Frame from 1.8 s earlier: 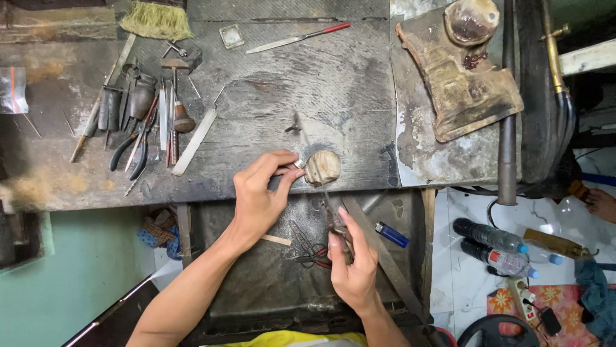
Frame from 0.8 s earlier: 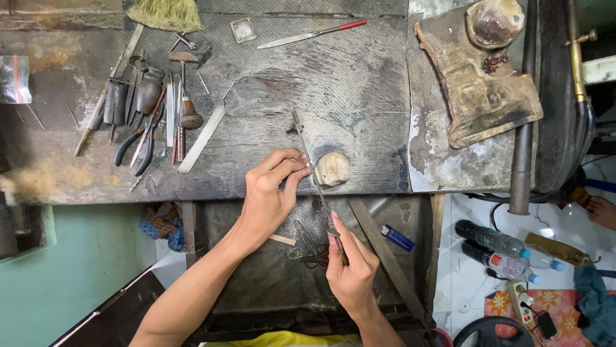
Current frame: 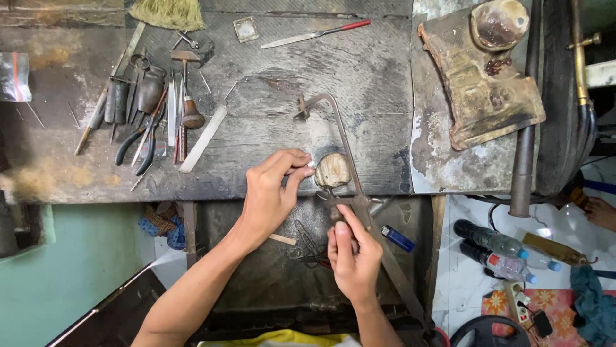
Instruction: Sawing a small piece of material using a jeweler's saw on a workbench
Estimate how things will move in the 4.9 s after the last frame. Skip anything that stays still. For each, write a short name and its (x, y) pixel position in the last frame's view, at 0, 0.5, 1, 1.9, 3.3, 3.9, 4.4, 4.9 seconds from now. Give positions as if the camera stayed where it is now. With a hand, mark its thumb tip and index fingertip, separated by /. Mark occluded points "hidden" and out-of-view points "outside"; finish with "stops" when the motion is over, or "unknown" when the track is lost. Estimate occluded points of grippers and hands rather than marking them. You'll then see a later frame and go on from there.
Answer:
jeweler's saw: (344, 169) (340, 164) (341, 184) (317, 165) (318, 170) (320, 175) (317, 171) (317, 168)
right hand: (339, 228)/(337, 207) (334, 223)/(332, 202) (340, 248)/(337, 227) (329, 223)/(330, 210) (330, 227)/(334, 205) (337, 237)/(337, 215) (331, 230)/(332, 210) (331, 227)/(332, 206)

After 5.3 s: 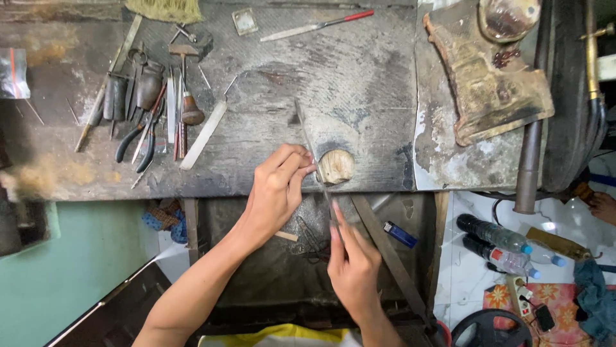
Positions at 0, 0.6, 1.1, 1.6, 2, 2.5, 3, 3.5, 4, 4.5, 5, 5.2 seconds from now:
jeweler's saw: (319, 170) (324, 183) (321, 172) (319, 167) (323, 183) (323, 182) (316, 162) (323, 177) (318, 170) (316, 164) (320, 174) (330, 180)
right hand: (332, 230)/(335, 208) (338, 243)/(341, 222) (335, 231)/(338, 211) (333, 227)/(334, 207) (339, 243)/(341, 220) (338, 240)/(340, 224) (331, 219)/(333, 198) (338, 236)/(342, 216) (335, 228)/(337, 208) (335, 221)/(335, 200) (340, 234)/(339, 211) (350, 248)/(349, 231)

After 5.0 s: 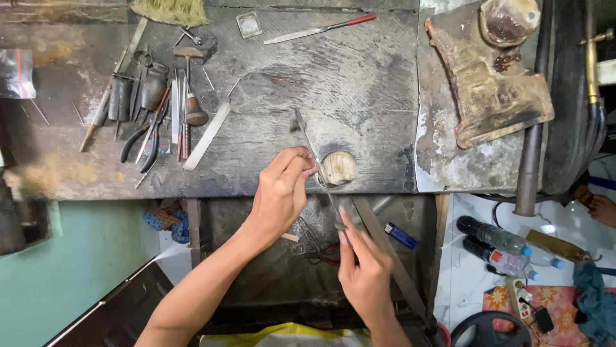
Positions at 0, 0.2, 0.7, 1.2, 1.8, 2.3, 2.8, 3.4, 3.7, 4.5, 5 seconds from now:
jeweler's saw: (321, 175) (332, 181) (326, 177) (336, 177) (331, 173) (328, 171) (336, 197) (331, 174) (331, 172) (334, 183) (341, 200)
left hand: (302, 165)/(305, 172) (302, 166)/(308, 169) (311, 168)/(315, 166) (316, 175)/(316, 174) (316, 173)/(318, 171) (318, 173)/(317, 174) (316, 173)/(315, 176) (314, 173)/(315, 174) (316, 172)/(313, 178) (314, 173)/(310, 182) (314, 173)/(309, 182)
right hand: (341, 235)/(341, 212) (351, 249)/(351, 232) (339, 236)/(341, 218) (340, 234)/(341, 218) (332, 230)/(333, 213) (332, 230)/(332, 211) (340, 258)/(340, 238) (335, 234)/(335, 213) (337, 230)/(336, 211) (340, 241)/(341, 221) (350, 257)/(349, 237)

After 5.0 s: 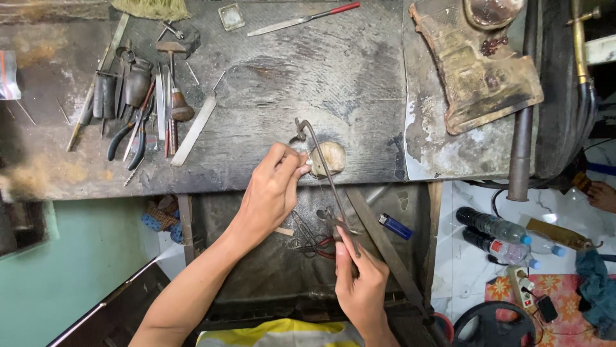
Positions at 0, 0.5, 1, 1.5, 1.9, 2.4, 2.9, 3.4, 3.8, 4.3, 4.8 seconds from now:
jeweler's saw: (330, 191) (322, 170) (325, 179) (333, 191) (331, 189) (360, 180) (364, 167) (360, 165) stops
small silver ring: (309, 162) (309, 163) (309, 163) (308, 162) (308, 162) (309, 162) (301, 150) (302, 150) (302, 151) stops
left hand: (301, 164)/(296, 173) (301, 164)/(297, 174) (300, 164)/(295, 175) (302, 163)/(297, 172) (303, 162)/(298, 173) (305, 166)/(305, 159) (306, 159)/(298, 156) (308, 160)/(300, 143) (307, 157)/(300, 141) (318, 169)/(303, 143) (318, 168)/(305, 142)
right hand: (340, 248)/(339, 227) (331, 226)/(330, 207) (333, 235)/(333, 215) (341, 248)/(340, 226) (341, 245)/(339, 225) (362, 245)/(365, 222) (361, 224)/(366, 202) (357, 219)/(361, 196) stops

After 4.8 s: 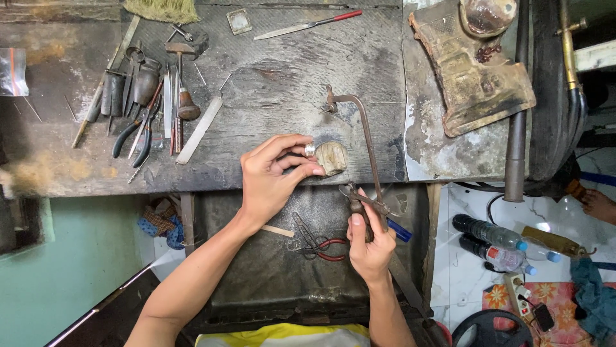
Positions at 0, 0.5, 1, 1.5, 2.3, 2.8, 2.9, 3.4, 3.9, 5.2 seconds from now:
jeweler's saw: (361, 164) (361, 164) (352, 174) (325, 194) (356, 179) (373, 172) (374, 171) (378, 170) (382, 168) (327, 163)
small silver ring: (310, 150) (290, 156) (289, 159) (289, 159) (296, 150) (311, 144) (311, 142) (310, 146) (305, 145) (311, 165)
flat steel tweezers: (199, 129) (199, 129) (202, 128) (295, 207) (203, 136) stops
left hand: (321, 166)/(309, 140) (291, 159)/(296, 147) (207, 140)/(197, 125) (294, 216)/(303, 207) (296, 155)/(301, 142) (311, 153)/(311, 138) (311, 153)/(314, 134) (310, 157)/(313, 136) (304, 151)/(304, 135) (307, 165)/(309, 164)
right hand: (359, 215)/(360, 195) (358, 216)/(359, 197) (347, 229)/(357, 207) (333, 246)/(338, 227) (348, 233)/(354, 214) (356, 227)/(361, 210) (357, 227)/(363, 210) (358, 226)/(363, 208) (358, 223)/(372, 201) (324, 222)/(325, 202)

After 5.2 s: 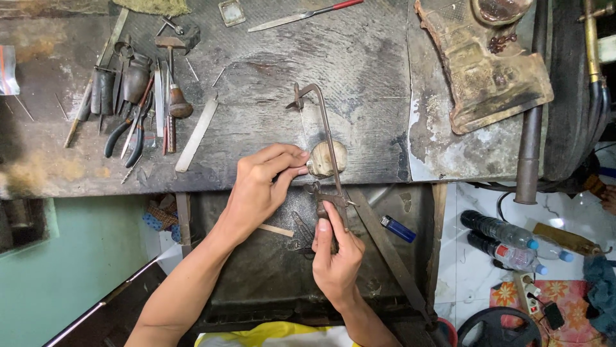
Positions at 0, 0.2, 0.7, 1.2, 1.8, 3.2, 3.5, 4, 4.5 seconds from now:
jeweler's saw: (326, 162) (327, 162) (331, 189) (338, 177) (334, 155) (333, 183) (333, 185) (331, 178) (334, 156)
right hand: (322, 224)/(324, 203) (320, 225)/(323, 204) (329, 250)/(329, 230) (335, 242)/(337, 223) (328, 218)/(327, 196) (333, 244)/(333, 223) (334, 247)/(332, 227) (339, 242)/(340, 223) (333, 218)/(330, 196)

